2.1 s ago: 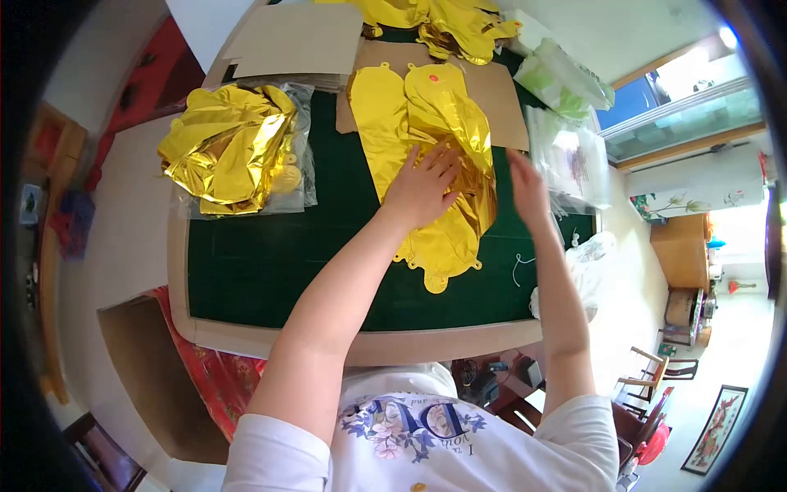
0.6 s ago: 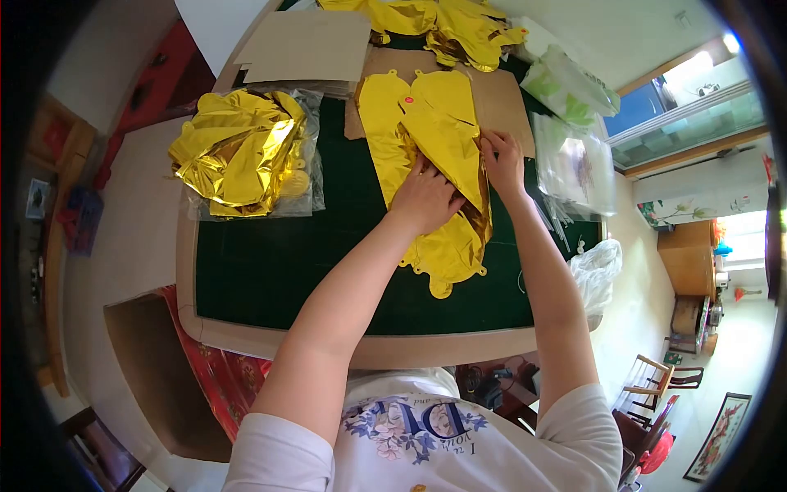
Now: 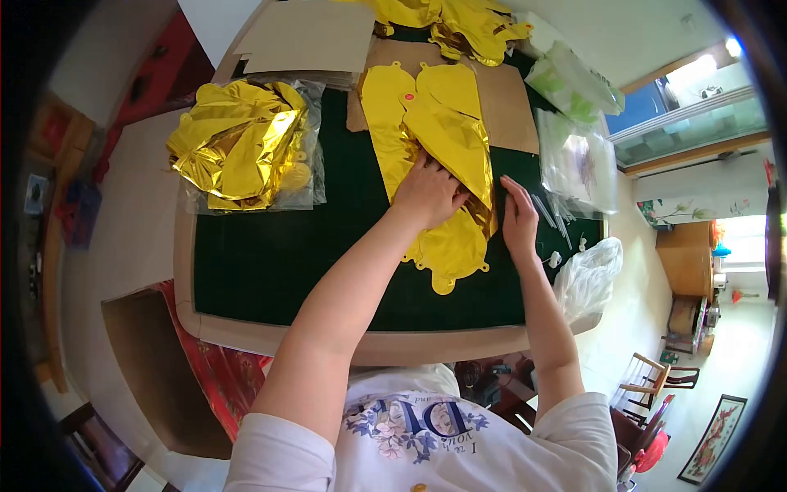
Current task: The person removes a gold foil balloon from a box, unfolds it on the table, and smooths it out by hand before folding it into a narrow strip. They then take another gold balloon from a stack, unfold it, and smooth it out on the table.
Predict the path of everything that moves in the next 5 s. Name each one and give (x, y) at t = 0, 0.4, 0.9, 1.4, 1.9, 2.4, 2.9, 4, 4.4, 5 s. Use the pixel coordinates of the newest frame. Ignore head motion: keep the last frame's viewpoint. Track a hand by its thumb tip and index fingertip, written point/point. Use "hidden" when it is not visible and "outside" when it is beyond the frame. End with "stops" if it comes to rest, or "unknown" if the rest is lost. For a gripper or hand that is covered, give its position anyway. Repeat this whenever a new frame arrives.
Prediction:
left hand: (468, 193)/(466, 168) (467, 194)/(466, 165) (465, 195)/(465, 162) (463, 194)/(463, 163) (479, 167)/(489, 153) (474, 201)/(478, 173) stops
right hand: (510, 196)/(503, 179) (502, 217)/(491, 197) (500, 216)/(489, 194) (498, 221)/(484, 198) (496, 221)/(484, 199) (499, 188)/(496, 166) (487, 142)/(494, 121) (508, 258)/(493, 238) (491, 180)/(488, 158) (483, 125)/(485, 107)

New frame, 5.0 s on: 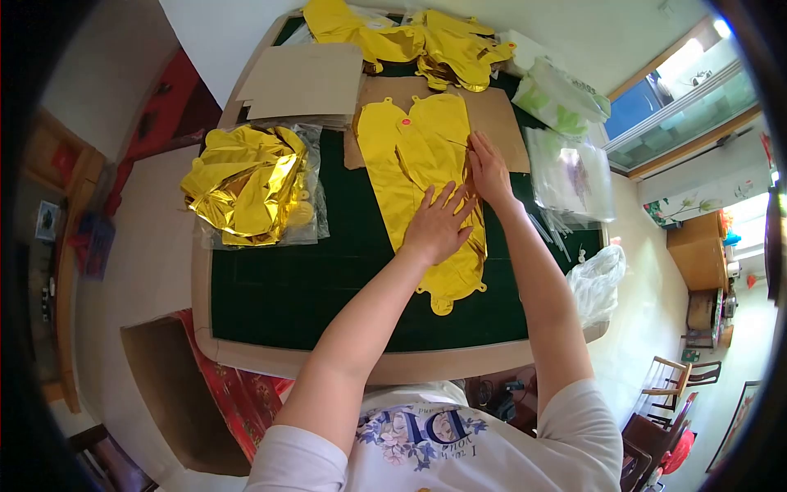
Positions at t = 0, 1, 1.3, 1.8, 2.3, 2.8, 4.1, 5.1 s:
gold foil balloon: (425, 192) (427, 191) (424, 190) (429, 192) (429, 193) (429, 193) (427, 190) (442, 196)
right hand: (471, 152)/(472, 134) (464, 115)/(464, 101) (481, 179)/(477, 158) (481, 211)/(477, 188) (479, 227)/(475, 203) (478, 223)/(475, 203) (469, 220)/(468, 199) (470, 220)/(467, 198)

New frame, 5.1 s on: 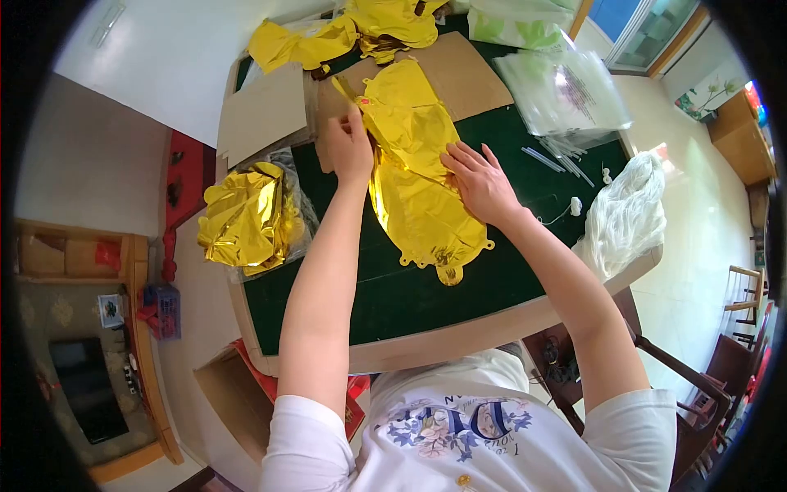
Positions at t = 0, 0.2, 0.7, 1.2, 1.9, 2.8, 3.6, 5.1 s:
left hand: (360, 107)/(353, 118) (370, 132)/(343, 128) (384, 115)/(380, 109) (394, 133)/(376, 110) (371, 123)/(345, 126) (393, 86)/(377, 90) (346, 94)/(343, 102) (385, 129)/(346, 123)

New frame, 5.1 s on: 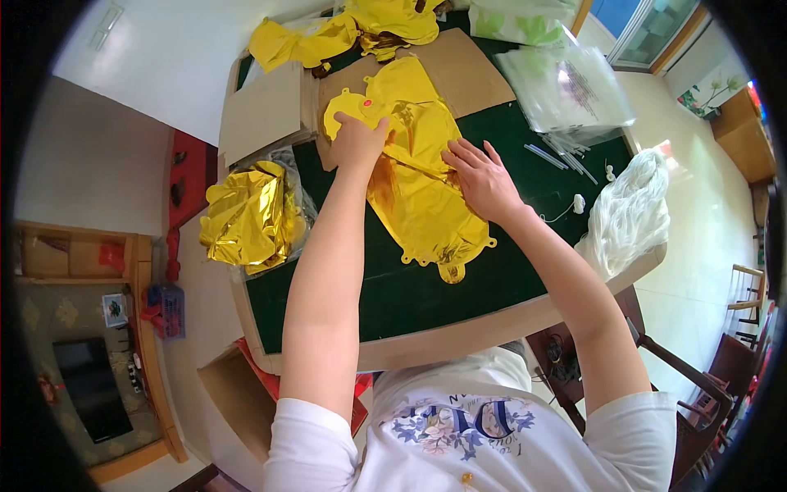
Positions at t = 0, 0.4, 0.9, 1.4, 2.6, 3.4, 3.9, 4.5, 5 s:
left hand: (386, 126)/(346, 121) (385, 127)/(349, 127) (375, 115)/(344, 105) (398, 116)/(371, 108) (424, 139)/(415, 116) (427, 145)/(384, 107) (355, 153)/(322, 153) (376, 141)/(359, 137) (395, 132)/(374, 123)

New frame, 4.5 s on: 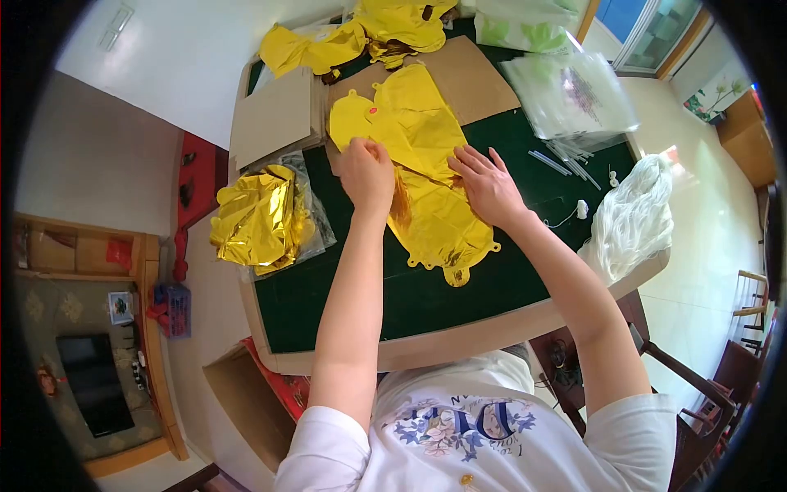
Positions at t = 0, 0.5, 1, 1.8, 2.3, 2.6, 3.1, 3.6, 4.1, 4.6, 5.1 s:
left hand: (384, 147)/(368, 143) (403, 138)/(382, 129) (411, 140)/(375, 134) (402, 129)/(376, 107) (435, 151)/(422, 130) (441, 169)/(432, 148) (359, 164)/(333, 166) (387, 136)/(357, 121) (381, 104)/(369, 102) (421, 147)/(414, 126) (434, 150)/(417, 124)

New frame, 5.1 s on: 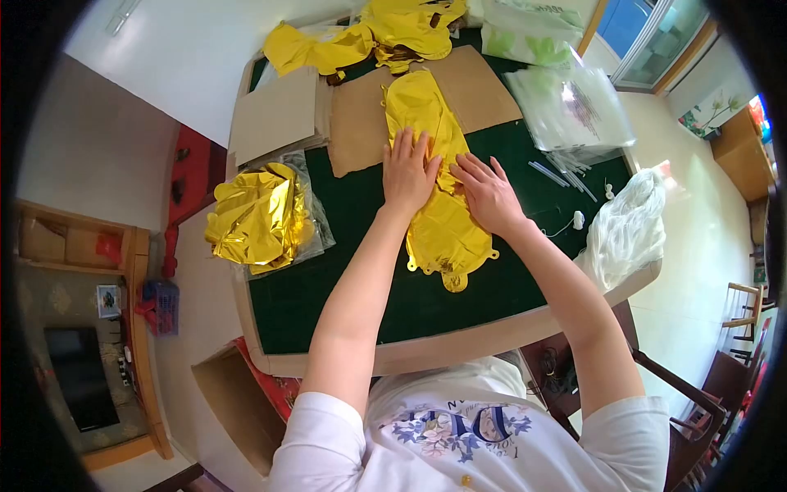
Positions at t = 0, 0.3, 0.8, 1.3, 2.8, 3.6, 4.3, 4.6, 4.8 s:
left hand: (437, 156)/(421, 130) (441, 156)/(416, 119) (438, 139)/(421, 109) (420, 131)/(404, 108) (434, 154)/(428, 132) (407, 134)/(395, 113) (404, 217)/(407, 195) (404, 255)/(409, 231) (408, 252)/(406, 228)
right hand: (466, 188)/(455, 167) (465, 188)/(455, 167) (467, 189)/(455, 167) (467, 188)/(456, 167) (439, 141)/(432, 120) stops

